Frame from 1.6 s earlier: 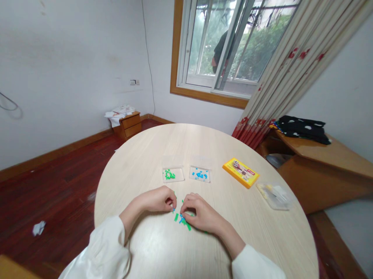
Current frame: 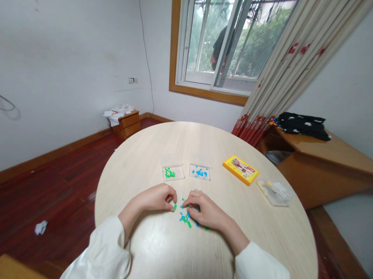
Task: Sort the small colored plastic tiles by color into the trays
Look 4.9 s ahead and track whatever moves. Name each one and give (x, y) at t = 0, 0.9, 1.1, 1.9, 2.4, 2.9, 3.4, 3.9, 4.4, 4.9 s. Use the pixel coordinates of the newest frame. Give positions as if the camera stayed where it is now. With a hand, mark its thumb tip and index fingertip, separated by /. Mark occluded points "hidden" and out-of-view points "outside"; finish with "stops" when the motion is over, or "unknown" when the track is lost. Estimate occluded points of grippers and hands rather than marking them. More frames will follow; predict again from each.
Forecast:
long green plastic tile: (175, 207) (175, 203) (175, 202) (174, 194) stops
left hand: (173, 211)/(176, 207) (172, 200)/(174, 201) (177, 207)/(175, 201) (170, 191)/(171, 191) (170, 190)/(172, 191) (171, 190)/(172, 191) (172, 190)/(172, 191) (172, 189)/(172, 191) stops
right hand: (189, 209)/(182, 210) (190, 203)/(183, 206) (189, 207)/(181, 209) (179, 217)/(180, 210) (180, 214)/(180, 212) (182, 214)/(178, 213) (180, 210)/(180, 215) (180, 208)/(180, 213) stops

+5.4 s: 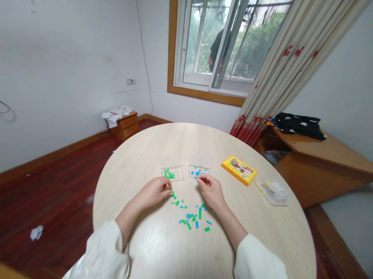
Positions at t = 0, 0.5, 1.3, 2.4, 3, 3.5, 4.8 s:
long green plastic tile: (174, 196) (174, 196) (173, 197) hidden hidden (170, 172) hidden
left hand: (171, 191)/(171, 192) (170, 196)/(172, 191) (172, 200)/(177, 201) (174, 194)/(176, 198) (175, 192)/(177, 195) (175, 173)/(177, 169) (185, 197)/(187, 195)
right hand: (197, 178)/(196, 180) (207, 169)/(203, 169) (204, 174)/(200, 173) stops

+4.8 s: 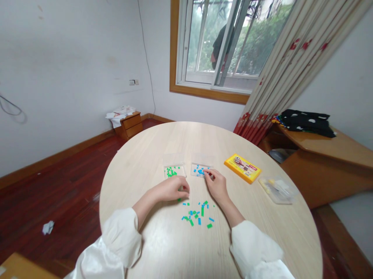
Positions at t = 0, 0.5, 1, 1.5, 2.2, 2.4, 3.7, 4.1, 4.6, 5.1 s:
green plastic tile: (180, 200) (180, 200) (180, 200) (180, 199) (179, 190) hidden hidden hidden hidden hidden
small green plastic tile: (172, 196) (172, 196) (172, 196) (172, 196) (172, 196) (172, 195) (173, 194) (173, 195) (173, 183) (174, 172)
left hand: (188, 194)/(189, 193) (187, 200)/(188, 201) (180, 183)/(182, 182) (177, 201)/(181, 200) (179, 190)/(182, 190) (177, 192)/(179, 195) (173, 201)/(174, 196) (171, 197)/(172, 199) (172, 196)/(171, 196) (172, 178)/(174, 180)

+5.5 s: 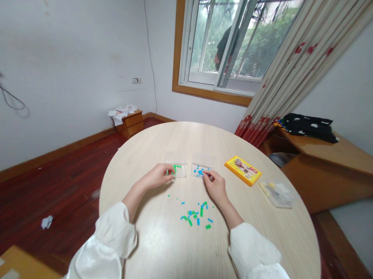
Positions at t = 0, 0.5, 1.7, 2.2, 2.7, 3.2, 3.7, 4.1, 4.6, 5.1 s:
small blue plastic tile: (183, 203) (183, 203) (183, 203) (183, 203) (205, 170) hidden hidden hidden hidden hidden
small green plastic tile: (189, 213) (189, 213) (189, 213) (189, 213) (189, 213) (189, 212) (182, 195) (178, 184) (172, 171) (172, 171)
left hand: (171, 177)/(174, 177) (169, 191)/(170, 195) (173, 171)/(176, 172) (174, 167)/(169, 175) (187, 197)/(186, 201) (187, 215)/(190, 214) (184, 212)/(188, 214) (182, 202)/(186, 205) (171, 170)/(174, 170) (171, 172)/(174, 172)
right hand: (204, 174)/(201, 173) (204, 173)/(201, 173) (204, 173)/(201, 173) (182, 204)/(181, 205) (204, 170)/(203, 172) (202, 184)/(199, 185) (192, 212)/(190, 208) (191, 217)/(189, 214) (190, 213)/(190, 213) (190, 209)/(190, 208)

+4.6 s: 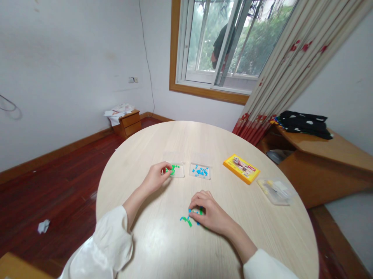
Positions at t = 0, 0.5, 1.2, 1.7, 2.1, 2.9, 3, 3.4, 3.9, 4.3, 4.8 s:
blue plastic tile: (190, 212) (190, 207) (204, 181) hidden hidden hidden hidden hidden hidden hidden hidden
left hand: (170, 171)/(172, 170) (170, 172)/(172, 172) (182, 222)/(183, 216) (178, 225)/(183, 217) (179, 212)/(182, 215) (183, 223)/(186, 216) (183, 225)/(185, 217) (181, 221)/(187, 219) (184, 221)/(187, 221) (184, 223)/(188, 221) (185, 217)/(187, 222)
right hand: (190, 214)/(189, 213) (190, 209)/(189, 209) (204, 182)/(202, 181) (204, 168)/(204, 167) (196, 182)/(193, 182) (200, 178)/(199, 180) (205, 172)/(203, 173) (200, 184)/(198, 185) (202, 190)/(199, 191) stops

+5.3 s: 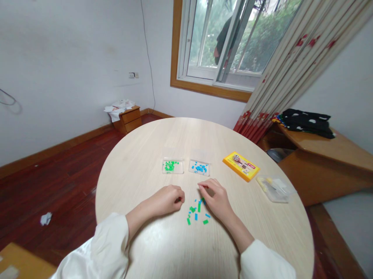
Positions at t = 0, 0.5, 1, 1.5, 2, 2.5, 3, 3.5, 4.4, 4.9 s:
green plastic tile: (183, 204) (182, 200) (177, 183) (172, 169) (172, 167) hidden hidden hidden hidden hidden
blue plastic tile: hidden hidden hidden hidden (201, 200) (201, 200) (200, 201) (199, 202) (193, 194) hidden
left hand: (179, 202)/(182, 208) (178, 202)/(185, 204) (180, 201)/(186, 204) (173, 171)/(178, 171) (177, 166)/(176, 170) (194, 195)/(198, 196) (197, 201)/(202, 202) (199, 203)/(203, 206) (186, 181)/(187, 182) (185, 181)/(188, 183)
right hand: (200, 186)/(197, 188) (201, 186)/(197, 188) (200, 186)/(197, 187) (200, 185)/(197, 187) (201, 185)/(197, 187) (206, 183)/(202, 185) (205, 184)/(202, 185) (204, 184)/(201, 186) (193, 197)/(188, 193) (196, 191)/(192, 195)

